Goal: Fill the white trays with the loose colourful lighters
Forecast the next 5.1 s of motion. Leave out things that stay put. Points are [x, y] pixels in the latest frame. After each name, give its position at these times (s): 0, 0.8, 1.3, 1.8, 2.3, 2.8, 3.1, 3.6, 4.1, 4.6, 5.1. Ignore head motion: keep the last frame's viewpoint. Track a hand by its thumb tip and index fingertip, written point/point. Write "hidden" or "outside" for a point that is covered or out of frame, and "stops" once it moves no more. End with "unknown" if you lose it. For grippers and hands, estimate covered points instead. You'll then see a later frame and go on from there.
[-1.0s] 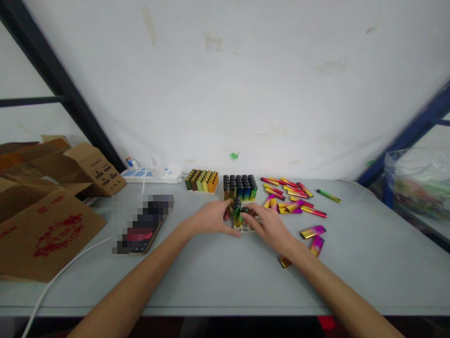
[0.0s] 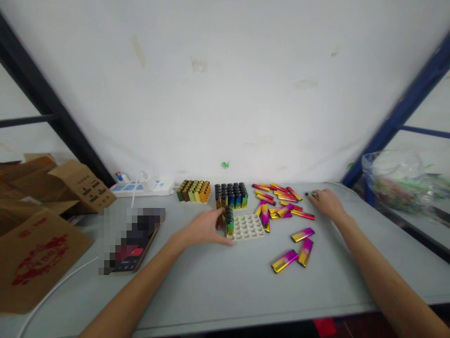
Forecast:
green and gold lighter: [313, 196] [251, 210] [262, 218] [257, 219] [254, 212] [235, 228] [234, 229] [233, 232] [229, 232] stops
right hand: [310, 193]/[311, 193] [245, 210]/[244, 212] [250, 214]/[263, 226] [245, 215]/[257, 226] [246, 212]/[248, 218] [238, 221]/[243, 229] [237, 225]/[242, 232] [233, 232]/[236, 234] [237, 232]/[243, 230] [288, 202]/[287, 201] [287, 208]/[286, 206]

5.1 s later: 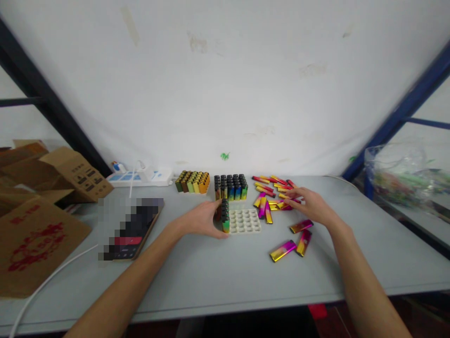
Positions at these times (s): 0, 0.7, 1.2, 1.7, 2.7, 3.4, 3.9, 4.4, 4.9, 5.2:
red and gold lighter: [265, 191] [265, 191] [265, 191] [268, 191] [253, 190] [254, 200] [244, 204] [272, 182] [238, 207] [237, 205]
right hand: [286, 200]/[286, 198] [291, 196]/[289, 196] [279, 191]/[278, 191] [268, 189]/[271, 191] [244, 187]/[242, 195] [240, 196]/[249, 207] [238, 195]/[245, 207] [267, 180]/[272, 191] [235, 206]/[239, 209] [234, 207]/[236, 209]

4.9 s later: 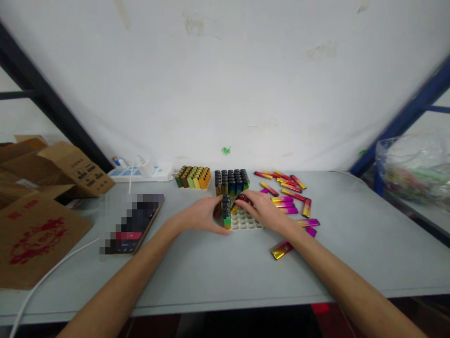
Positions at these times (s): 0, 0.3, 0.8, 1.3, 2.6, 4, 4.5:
red and gold lighter: [269, 189] [269, 189] [269, 188] [268, 187] [255, 185] [255, 195] [246, 204]
right hand: [235, 202]/[240, 205] [234, 202]/[237, 204] [246, 198]/[243, 193] [269, 189]/[275, 191] [250, 183]/[252, 189] [254, 180]/[244, 197] [240, 194]/[241, 199]

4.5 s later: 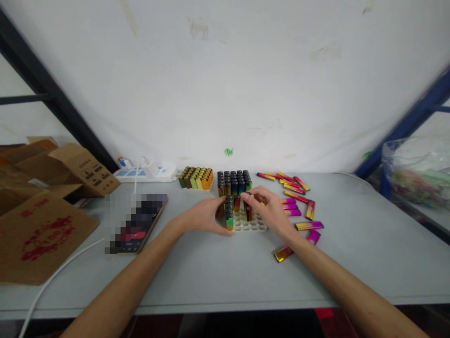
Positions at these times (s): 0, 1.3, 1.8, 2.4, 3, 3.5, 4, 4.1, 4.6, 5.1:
red and gold lighter: [249, 206] [237, 207] [237, 207] [237, 207] [237, 207] [237, 207] [237, 207] [237, 207] [237, 207] hidden
red and gold lighter: [266, 176] [264, 175] [266, 193] [264, 193] [261, 186] [260, 193] [259, 198] [258, 198] [249, 203] [241, 208]
right hand: [242, 195]/[243, 200] [265, 175]/[263, 175] [268, 195]/[264, 192] [265, 195]/[265, 194] [257, 190]/[254, 185] [248, 190]/[257, 205] [247, 198]/[258, 209] [248, 198]/[257, 209] [244, 196]/[250, 204] [235, 213]/[238, 212]

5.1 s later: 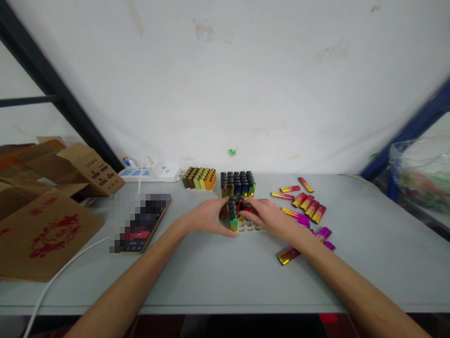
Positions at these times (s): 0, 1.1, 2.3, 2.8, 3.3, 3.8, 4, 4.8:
red and gold lighter: [290, 189] [288, 187] [258, 196] [272, 199] [261, 203] [247, 213] [241, 215] [240, 216]
right hand: [239, 213]/[241, 212] [291, 190]/[292, 188] [255, 193]/[255, 197] [262, 198]/[271, 209] [251, 201]/[255, 206] [240, 215]/[246, 217] [238, 219]/[241, 215] [301, 180]/[303, 182]

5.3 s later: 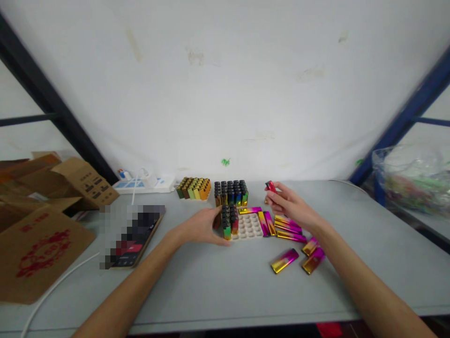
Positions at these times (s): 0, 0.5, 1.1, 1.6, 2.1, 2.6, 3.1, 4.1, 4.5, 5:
red and gold lighter: [270, 192] [262, 212] [252, 217] [239, 228] [236, 230] stops
red and gold lighter: [290, 208] [290, 208] [290, 208] [290, 208] [292, 205] [293, 203] [283, 199] [268, 213] [263, 209] [246, 213]
right hand: [268, 192]/[269, 196] [251, 208]/[263, 221] [242, 212]/[244, 219] [238, 229]/[241, 228] [273, 199]/[276, 204] [284, 206]/[289, 197] [278, 198]/[279, 187] [255, 209]/[268, 222] [252, 207]/[258, 214] [250, 208]/[248, 212]

